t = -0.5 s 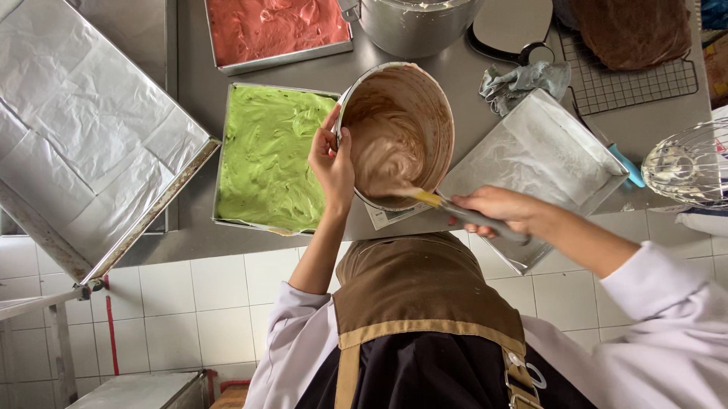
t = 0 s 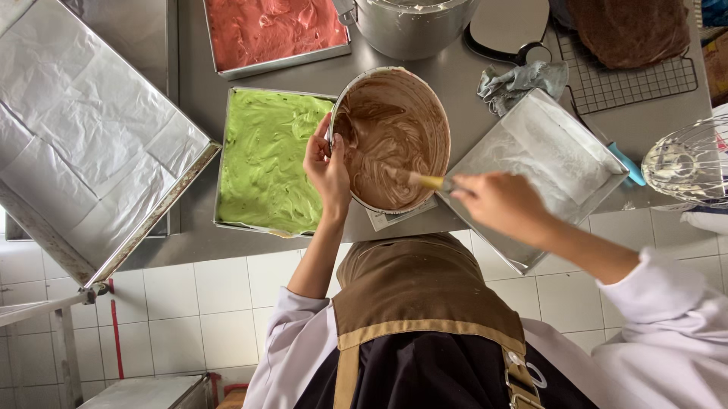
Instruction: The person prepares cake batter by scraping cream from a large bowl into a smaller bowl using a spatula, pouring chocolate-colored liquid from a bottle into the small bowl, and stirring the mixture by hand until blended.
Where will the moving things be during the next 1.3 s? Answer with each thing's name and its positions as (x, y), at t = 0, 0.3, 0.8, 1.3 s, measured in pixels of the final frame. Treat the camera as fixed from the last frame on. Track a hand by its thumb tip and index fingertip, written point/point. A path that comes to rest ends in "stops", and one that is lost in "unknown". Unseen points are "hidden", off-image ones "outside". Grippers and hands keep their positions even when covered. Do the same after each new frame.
spatula with yellow and grey handle: (446, 185) (445, 173) (477, 183) (432, 186)
left hand: (337, 135)/(333, 151) (340, 136)/(333, 154) (347, 140)/(343, 156) (336, 159)/(332, 179)
right hand: (458, 194)/(455, 180) (465, 175)/(467, 163) (487, 186)/(492, 189) (443, 188)/(429, 202)

